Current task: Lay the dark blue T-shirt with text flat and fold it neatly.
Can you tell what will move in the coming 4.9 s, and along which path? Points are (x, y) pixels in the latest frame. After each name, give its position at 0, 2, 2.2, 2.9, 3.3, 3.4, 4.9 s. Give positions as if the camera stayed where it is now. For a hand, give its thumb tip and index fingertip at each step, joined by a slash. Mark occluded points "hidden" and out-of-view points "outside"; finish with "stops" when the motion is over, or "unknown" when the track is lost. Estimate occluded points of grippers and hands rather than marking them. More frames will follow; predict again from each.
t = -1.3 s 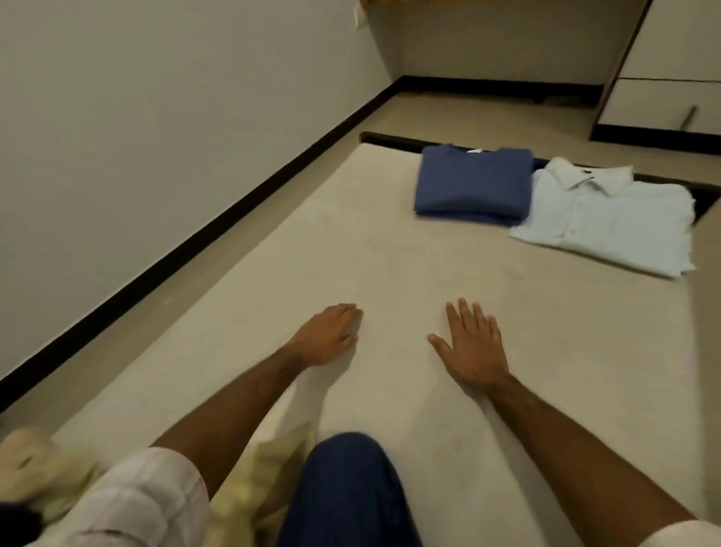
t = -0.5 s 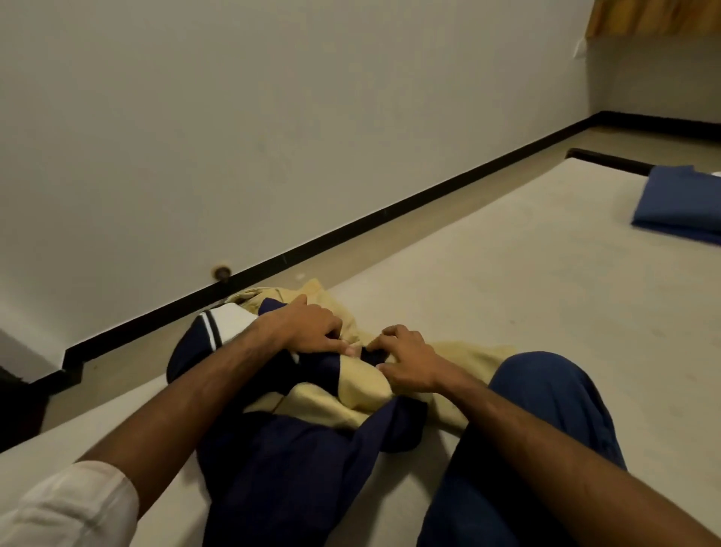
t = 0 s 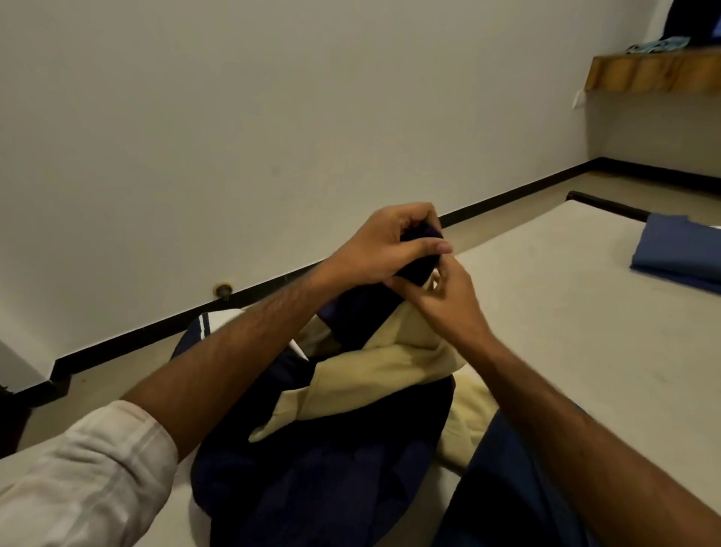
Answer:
dark blue T-shirt: (372, 305) (674, 159) (704, 200) (622, 293) (632, 287) (671, 276) outside
left hand: (448, 246)/(441, 245) (667, 56)/(655, 32) (596, 61)/(607, 74) (679, 78)/(678, 100) (672, 175)/(678, 153) (649, 191)/(669, 170) outside

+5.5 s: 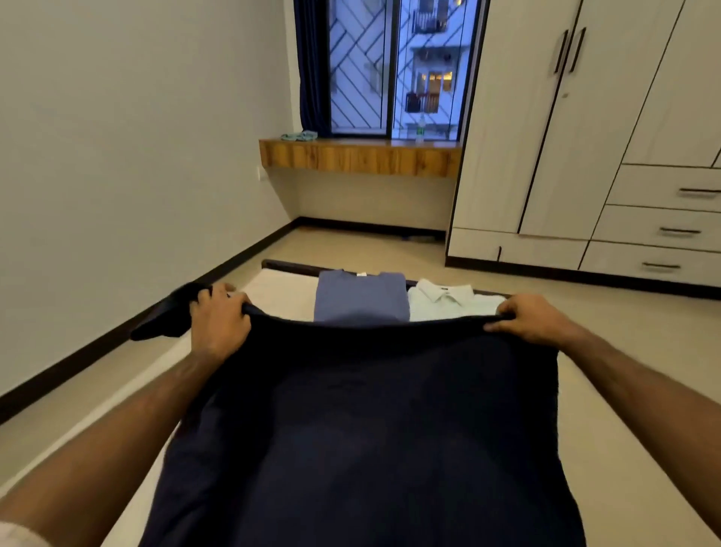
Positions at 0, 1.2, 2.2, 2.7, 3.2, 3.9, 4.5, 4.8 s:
dark blue T-shirt: (366, 434) (362, 475) (387, 518) (397, 533) (393, 534) (388, 540) (399, 517) (399, 517)
left hand: (241, 318)/(246, 310) (402, 408)/(392, 382) (402, 490)/(396, 441) outside/(369, 509) outside outside outside outside
right hand: (483, 330)/(501, 336) (500, 386)/(517, 396) (532, 473)/(548, 492) outside outside outside outside outside

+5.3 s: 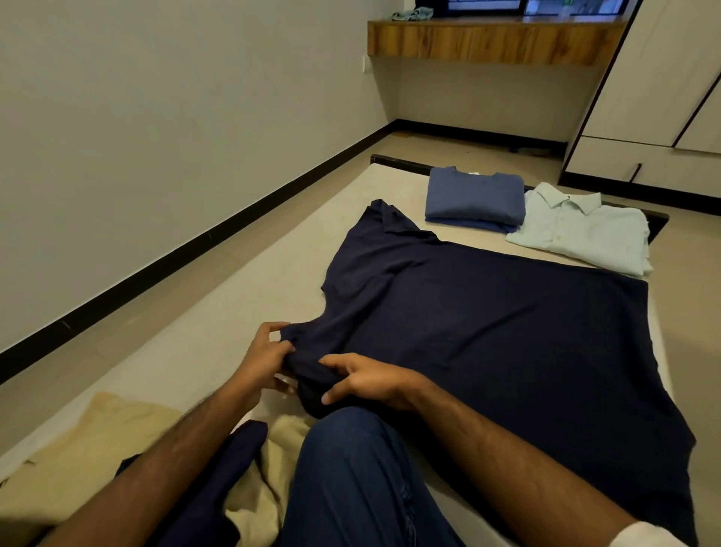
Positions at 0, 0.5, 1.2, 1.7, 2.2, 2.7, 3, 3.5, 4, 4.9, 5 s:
dark blue T-shirt: (490, 344) (486, 347) (489, 359) (484, 357) (481, 355) (493, 350) (483, 351) (474, 350) (485, 345) (494, 376) (498, 379)
left hand: (291, 349)/(291, 330) (268, 358)/(271, 329) (298, 398)/(300, 393) (235, 374)/(235, 381) (296, 430)/(306, 409) (297, 338)/(302, 341) (239, 362)/(256, 361) (326, 413)/(318, 383) (314, 316)/(318, 325) (253, 381)/(282, 398) (249, 388)/(277, 409)
right hand: (324, 404)/(309, 382) (286, 387)/(274, 367) (446, 472)/(424, 443) (471, 453)/(455, 428) (548, 497)/(518, 464) (603, 421)/(589, 427) (609, 413)/(604, 424) (591, 407)/(580, 408) (646, 405)/(605, 396) outside/(658, 497) outside/(657, 500)

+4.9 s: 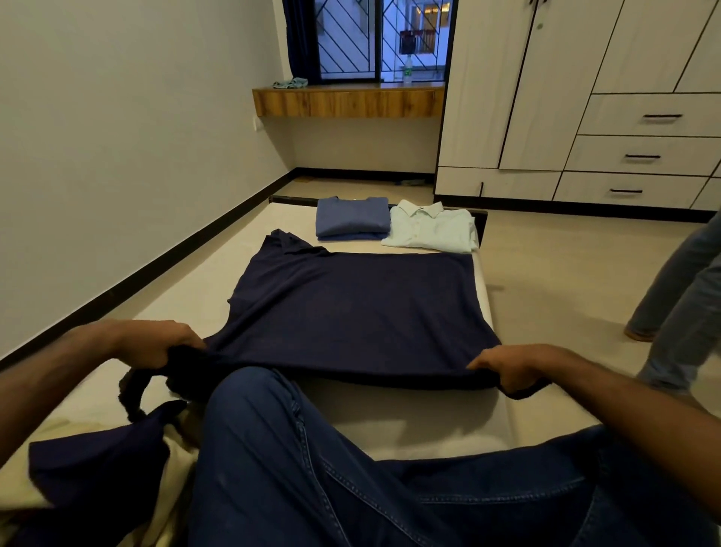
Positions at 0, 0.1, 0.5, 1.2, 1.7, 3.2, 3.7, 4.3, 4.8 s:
dark blue T-shirt: (349, 316) (351, 316) (357, 314) (352, 301) (354, 295) (366, 297) (371, 293) (377, 286) (382, 285)
left hand: (167, 362)/(194, 371) (163, 367)/(190, 378) (202, 307)/(220, 315) (357, 323)/(368, 305) (394, 356)/(426, 330) (469, 356)/(479, 336) (469, 327)/(457, 316) (479, 282)/(469, 275) (466, 337)/(461, 324)
right hand: (512, 382)/(468, 373) (517, 392)/(469, 376) (508, 350)/(482, 366) (476, 322)/(488, 322) (504, 351)/(497, 336) (490, 344)/(496, 343) (495, 349)/(500, 324) (481, 338)/(478, 327) (498, 345)/(510, 355)

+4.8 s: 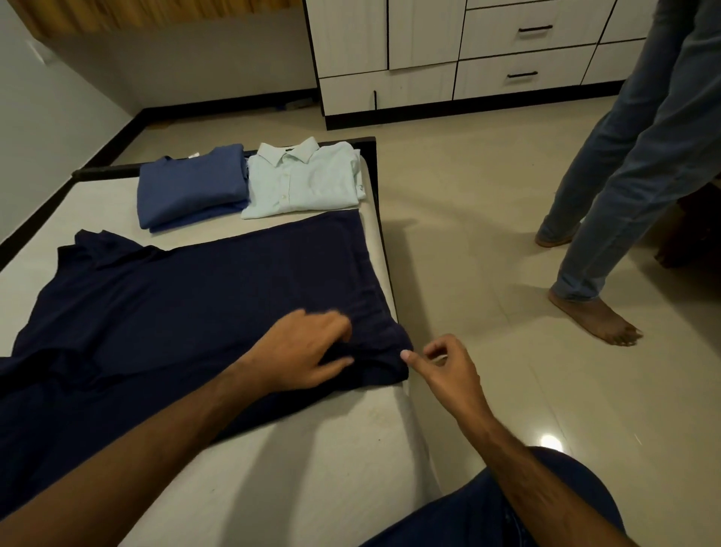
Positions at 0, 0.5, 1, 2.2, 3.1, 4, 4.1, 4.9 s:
dark blue T-shirt: (203, 327) (182, 345) (181, 347) (197, 344) (131, 353) (152, 348) (157, 349) (148, 345)
left hand: (347, 368)/(338, 349) (296, 408)/(315, 394) (214, 414)/(232, 385) (184, 415)/(203, 368) (7, 492)/(8, 445) (25, 431)/(30, 422) (23, 431)/(30, 419) outside
right hand: (393, 361)/(414, 360) (416, 364)/(422, 365) (337, 352)/(324, 338) (281, 371)/(284, 338) (31, 380)/(37, 364) (77, 328)/(91, 329) (90, 330)/(97, 323) (93, 416)/(42, 425)

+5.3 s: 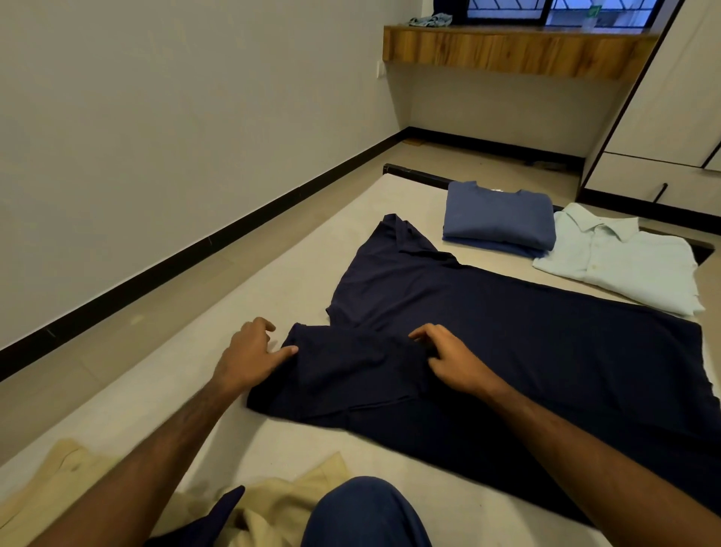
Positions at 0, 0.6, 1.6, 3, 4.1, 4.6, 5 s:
dark blue T-shirt: (484, 361) (469, 367) (463, 361) (494, 389) (489, 403) (483, 378) (498, 382)
left hand: (295, 348)/(273, 333) (286, 363)/(279, 366) (286, 340)/(294, 332) (315, 405)/(363, 379) (413, 344)/(418, 332) (444, 285)/(461, 267) (431, 262)/(444, 254)
right hand: (435, 361)/(410, 342) (370, 308)/(350, 301) (396, 342)/(390, 320) outside/(638, 500) (603, 427)/(580, 384) (584, 320)/(578, 300) (587, 320)/(603, 322)

